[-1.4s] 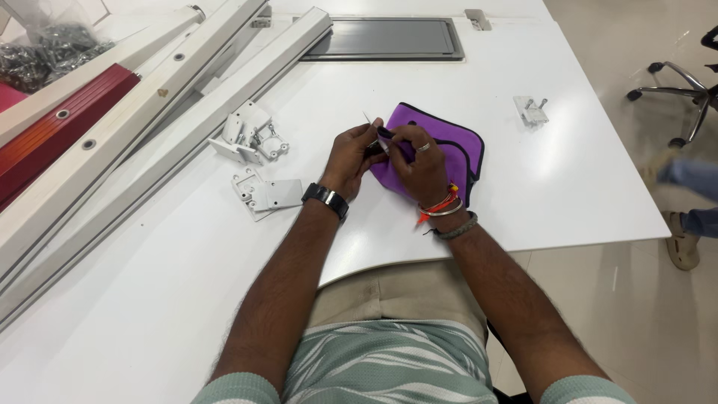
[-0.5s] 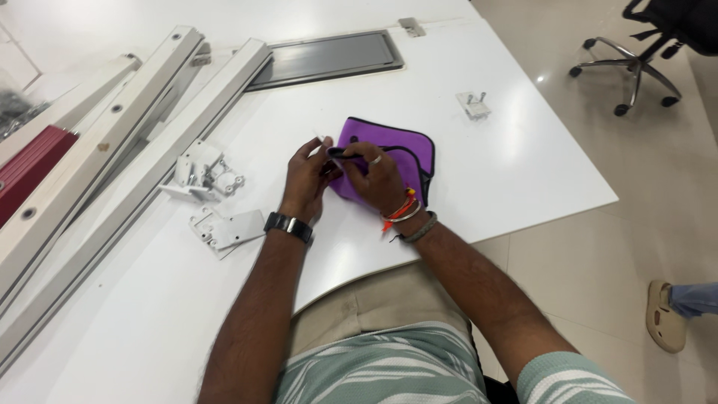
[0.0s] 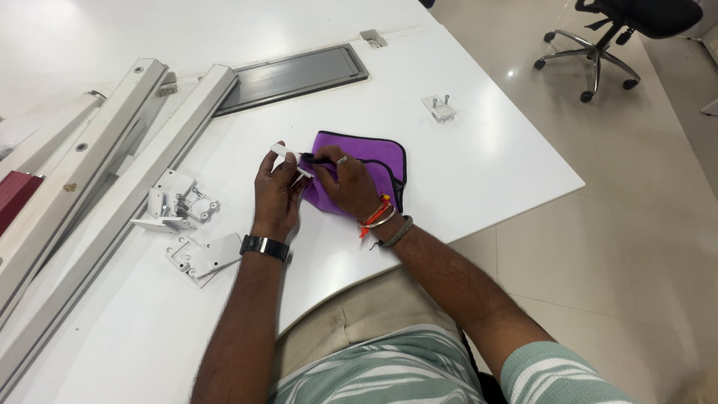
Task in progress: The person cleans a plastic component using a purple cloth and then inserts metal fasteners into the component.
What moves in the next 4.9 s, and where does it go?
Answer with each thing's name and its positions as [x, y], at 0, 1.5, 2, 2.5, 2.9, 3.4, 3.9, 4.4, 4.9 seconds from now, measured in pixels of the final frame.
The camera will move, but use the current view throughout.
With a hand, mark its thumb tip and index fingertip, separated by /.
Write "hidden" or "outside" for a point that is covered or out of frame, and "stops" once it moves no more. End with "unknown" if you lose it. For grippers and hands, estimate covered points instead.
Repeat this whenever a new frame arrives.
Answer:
purple cloth with black trim: [361, 168] [358, 167] [337, 175] [312, 168] [369, 201] [350, 224] [336, 242] [355, 192] [285, 176]
white plastic bracket with screws: [289, 160] [258, 158] [263, 156] [251, 153] [245, 155] [254, 155] [261, 157] [263, 160] hidden
left hand: [289, 154]/[285, 142] [250, 156]/[246, 144] [256, 155]/[250, 142] [242, 152]/[238, 139] [237, 152]/[234, 141] [243, 150]/[248, 137] [243, 152]/[263, 148] [244, 153]/[265, 151] [260, 160]/[262, 141]
right hand: [317, 166]/[321, 155] [343, 130]/[345, 104] [305, 186]/[313, 148] [327, 170]/[326, 151] [345, 136]/[341, 100] [308, 248]/[303, 198] [324, 315]/[297, 236] [373, 190]/[362, 176] [303, 205]/[293, 162]

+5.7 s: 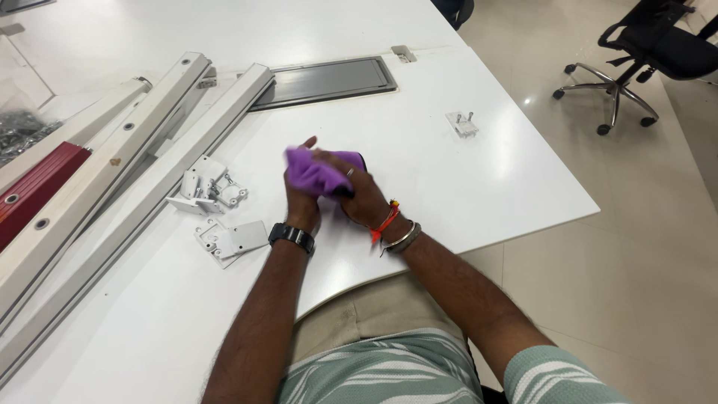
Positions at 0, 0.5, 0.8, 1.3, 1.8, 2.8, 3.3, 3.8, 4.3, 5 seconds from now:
purple cloth with black trim: [321, 173] [337, 164] [334, 160] [346, 149] [379, 151] [374, 176] [378, 174] stops
white plastic bracket with screws: hidden [324, 178] [320, 173] [323, 154] [300, 152] [416, 143] [447, 127] [448, 127] [461, 122] [461, 121]
left hand: [312, 153]/[315, 142] [317, 155]/[313, 139] [315, 154]/[310, 138] [330, 170]/[308, 138] [305, 155]/[272, 136] [362, 178]/[338, 149] stops
right hand: [326, 188]/[321, 157] [344, 170]/[341, 151] [342, 167]/[339, 144] [351, 160]/[355, 140] [353, 174]/[354, 149] [409, 158]/[426, 138] [441, 138]/[453, 133] [444, 138]/[458, 130] [457, 133]/[471, 123] [459, 134]/[469, 126]

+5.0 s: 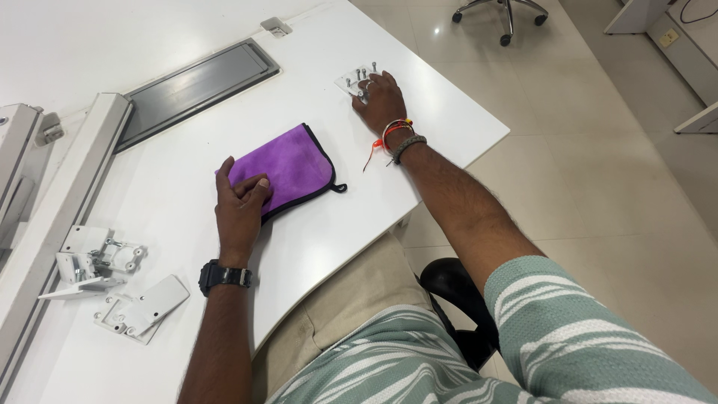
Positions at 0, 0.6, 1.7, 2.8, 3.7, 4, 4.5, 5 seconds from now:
purple cloth with black trim: [283, 172] [280, 172] [276, 175] [263, 185] stops
white plastic bracket with screws: [126, 257] [126, 257] [126, 257] [126, 257] [126, 257] [126, 257] [146, 246] hidden
left hand: [261, 181]/[230, 160] [259, 182]/[228, 161] [245, 197]/[230, 180] [106, 265]/[98, 242] [124, 266]/[101, 248] [113, 258]/[87, 238] [145, 243]/[142, 239] [180, 220]/[162, 207]
right hand: [355, 99]/[362, 87] [354, 100]/[365, 86] [310, 141]/[315, 111] [226, 207]/[220, 171] [222, 210]/[220, 177] [221, 211]/[218, 178] [222, 211]/[219, 178] [222, 204]/[222, 174]

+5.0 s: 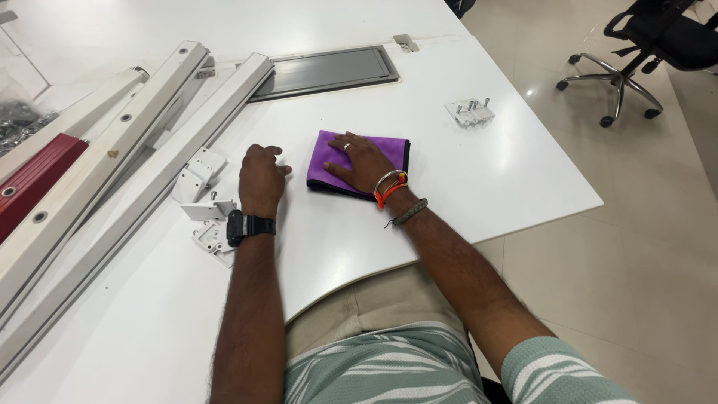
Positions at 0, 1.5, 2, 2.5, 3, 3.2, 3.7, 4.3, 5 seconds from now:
purple cloth with black trim: [358, 164] [346, 148] [348, 149] [360, 137] [355, 147] [358, 143] [369, 151] [366, 145] [355, 148]
white plastic bracket with screws: hidden [309, 144] [304, 129] [306, 137] [325, 142] [335, 155] [320, 155] [326, 153] [295, 151]
left hand: [287, 167]/[278, 152] [295, 138]/[311, 140] [298, 136]/[304, 129] [283, 133]/[301, 126] [320, 142]/[331, 132] [324, 145]/[333, 133] [311, 140]/[323, 132] [341, 162]/[330, 132] [301, 137]/[302, 125]
right hand: [325, 166]/[332, 143] [337, 166]/[336, 152] [333, 179]/[326, 158] [344, 157]/[353, 135] [336, 167]/[338, 146] [351, 155]/[349, 131] [386, 147]/[386, 128] [378, 132]/[380, 117] [376, 166]/[372, 134]

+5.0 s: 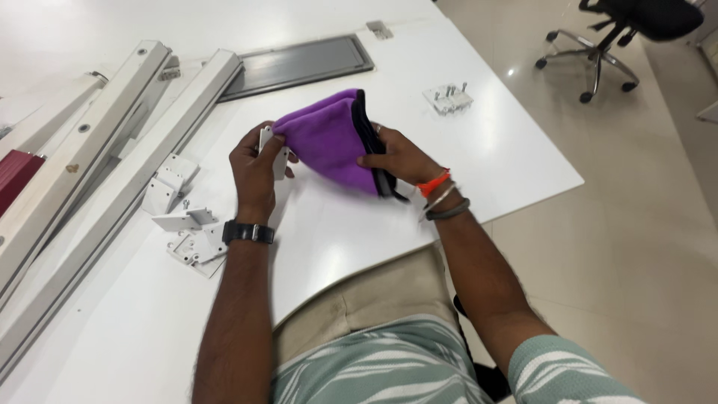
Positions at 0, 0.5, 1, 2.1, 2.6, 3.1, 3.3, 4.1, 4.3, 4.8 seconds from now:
purple cloth with black trim: [337, 144] [348, 184] stops
white plastic bracket with screws: [273, 151] [293, 166] [269, 147] [297, 158] [295, 154] [297, 152] [298, 149] [294, 148] [303, 154] [301, 159]
left hand: [279, 136]/[279, 124] [292, 155]/[292, 151] [283, 142]/[275, 141] [302, 151]/[303, 143] [302, 157]/[300, 141] [304, 155]/[304, 140] [305, 153]/[301, 136] [304, 153]/[298, 133] [293, 143]/[302, 140] [295, 145]/[303, 143]
right hand: [359, 161]/[353, 128] [333, 142]/[336, 121] [317, 140]/[316, 137] [316, 148]/[320, 137] [314, 145]/[323, 125] [319, 142]/[324, 129] [318, 144]/[323, 130] [319, 158]/[318, 127] [320, 158]/[320, 145] [320, 144]/[319, 137]

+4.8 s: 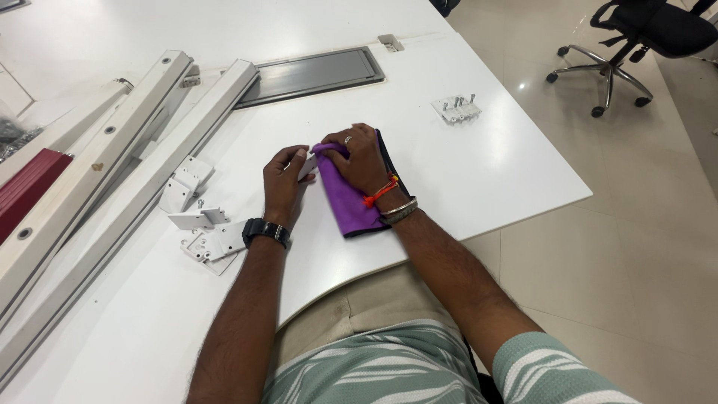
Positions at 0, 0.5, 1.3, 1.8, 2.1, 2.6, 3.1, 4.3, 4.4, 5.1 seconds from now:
purple cloth with black trim: [356, 186] [358, 183] [357, 187] [356, 187] [357, 187] [358, 186] [358, 185] [366, 178] [375, 164] [360, 140]
left hand: [302, 151]/[309, 149] [298, 148]/[308, 146] [296, 145]/[307, 144] [305, 146]/[313, 149] [302, 147]/[314, 147] [312, 155]/[319, 149] [314, 158]/[308, 143] [320, 170]/[302, 139] [321, 173]/[304, 141] [326, 180]/[311, 145]
right hand: [326, 150]/[325, 144] [324, 147]/[327, 140] [321, 152]/[320, 145] [323, 155]/[321, 149] [325, 153]/[323, 148] [327, 151]/[324, 146] [332, 142]/[333, 136] [347, 140]/[345, 124] [367, 124]/[365, 105] [334, 165]/[330, 157]

